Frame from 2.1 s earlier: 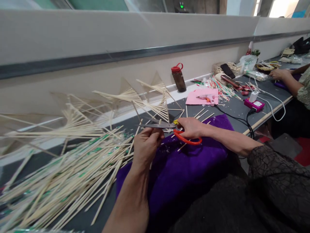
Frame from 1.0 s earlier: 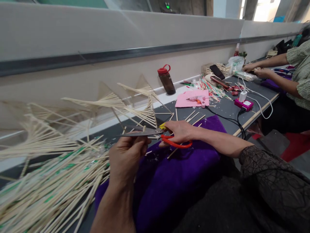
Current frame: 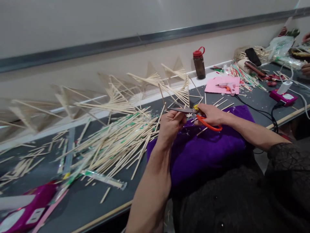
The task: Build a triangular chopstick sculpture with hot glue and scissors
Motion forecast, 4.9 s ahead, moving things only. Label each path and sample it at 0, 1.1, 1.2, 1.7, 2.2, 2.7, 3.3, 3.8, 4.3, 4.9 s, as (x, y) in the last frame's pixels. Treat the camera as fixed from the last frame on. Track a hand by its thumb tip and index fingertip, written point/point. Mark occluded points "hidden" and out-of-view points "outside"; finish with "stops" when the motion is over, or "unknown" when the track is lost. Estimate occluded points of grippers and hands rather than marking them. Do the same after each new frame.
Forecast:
scissors with red and yellow handles: (195, 112) (194, 112) (194, 112) (194, 113) (195, 113) (194, 112) (195, 113) (194, 114) (199, 104) (196, 125)
single wooden chopstick: (181, 118) (179, 118) (179, 117) (180, 118) (180, 118) (180, 117) (180, 118) (179, 118) (165, 125) (161, 121)
left hand: (189, 109)/(185, 121) (185, 110)/(184, 120) (186, 110)/(184, 121) (187, 110)/(184, 122) (187, 110)/(184, 122) (185, 111)/(183, 119) (187, 111)/(184, 122) (186, 112)/(184, 121) (153, 103)/(153, 105) (144, 105)/(143, 106)
right hand: (195, 123)/(196, 114) (194, 124)/(194, 112) (194, 124)/(194, 112) (194, 124)/(195, 115) (195, 120)/(196, 115) (194, 123)/(194, 112) (194, 124)/(196, 116) (194, 121)/(196, 116) (197, 111)/(202, 106) (205, 127)/(202, 120)

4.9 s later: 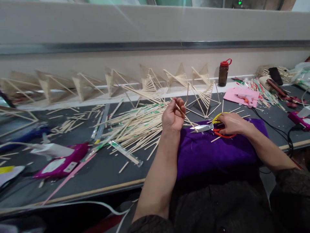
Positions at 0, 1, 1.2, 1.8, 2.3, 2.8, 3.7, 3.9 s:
single wooden chopstick: (184, 115) (203, 99) (204, 99) (200, 85) (198, 86) (196, 94) (195, 97) (195, 97)
left hand: (175, 99)/(175, 100) (206, 94)/(203, 98) (206, 93)/(204, 98) (203, 84)/(201, 88) (193, 101)/(189, 103) (202, 105)/(199, 107) (204, 109)/(201, 110) (204, 109)/(201, 111)
right hand: (219, 130)/(218, 124) (210, 112)/(212, 115) (210, 86)/(207, 92) (190, 70)/(192, 72) (192, 74)/(196, 73) (190, 82)/(191, 82) (190, 84)/(191, 87) (190, 83)/(190, 88)

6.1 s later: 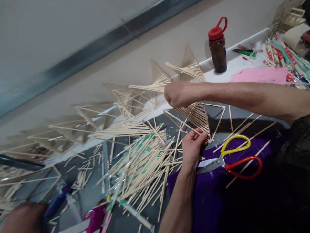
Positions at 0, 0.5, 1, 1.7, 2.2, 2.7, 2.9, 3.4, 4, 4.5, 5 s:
right hand: (180, 105)/(179, 107) (178, 103)/(178, 107) (180, 105)/(177, 107) (177, 105)/(174, 106) (178, 106)/(174, 107) (173, 102)/(169, 104) (173, 98)/(170, 102) (193, 84)/(189, 90) (227, 105)/(226, 102) (217, 103)/(215, 103) (227, 98)/(224, 97)

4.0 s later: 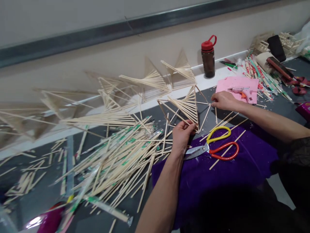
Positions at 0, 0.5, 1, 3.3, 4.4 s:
triangular chopstick sculpture: (187, 107) (183, 106) (183, 109) (179, 112) (179, 112)
left hand: (198, 124)/(194, 123) (196, 122)/(193, 122) (196, 123)/(193, 122) (217, 159)/(192, 118) (214, 223)/(211, 161)
right hand: (213, 104)/(212, 102) (204, 102)/(203, 102) (213, 98)/(211, 98) (232, 124)/(214, 103) (212, 226)/(194, 167)

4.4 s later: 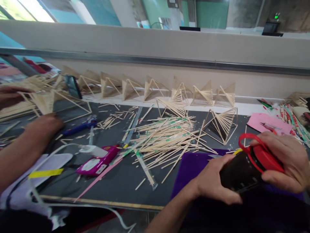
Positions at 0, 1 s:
dark water bottle with red lid: (248, 170) (258, 196)
left hand: (241, 209)/(243, 165) (218, 218)/(242, 185)
right hand: (262, 182)/(249, 151) outside/(304, 224)

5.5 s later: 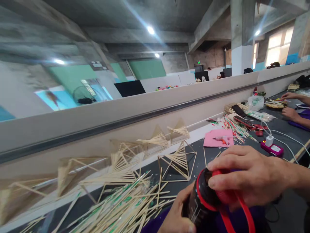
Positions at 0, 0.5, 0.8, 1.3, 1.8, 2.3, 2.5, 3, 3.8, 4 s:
dark water bottle with red lid: (206, 199) (196, 198) (190, 189) (192, 190) (196, 192) (199, 192) (203, 196) (210, 194) (215, 183) (215, 172)
left hand: outside/(211, 184) outside/(199, 191) (186, 208)/(191, 184) (189, 209)/(192, 190) unknown
right hand: (227, 208)/(208, 192) (202, 200)/(185, 183) (186, 187)/(186, 161) (189, 177)/(194, 163) (200, 174)/(199, 166) (204, 184)/(203, 167) (207, 188)/(195, 164) (213, 184)/(200, 158) (218, 192)/(202, 159) (213, 173)/(203, 147)

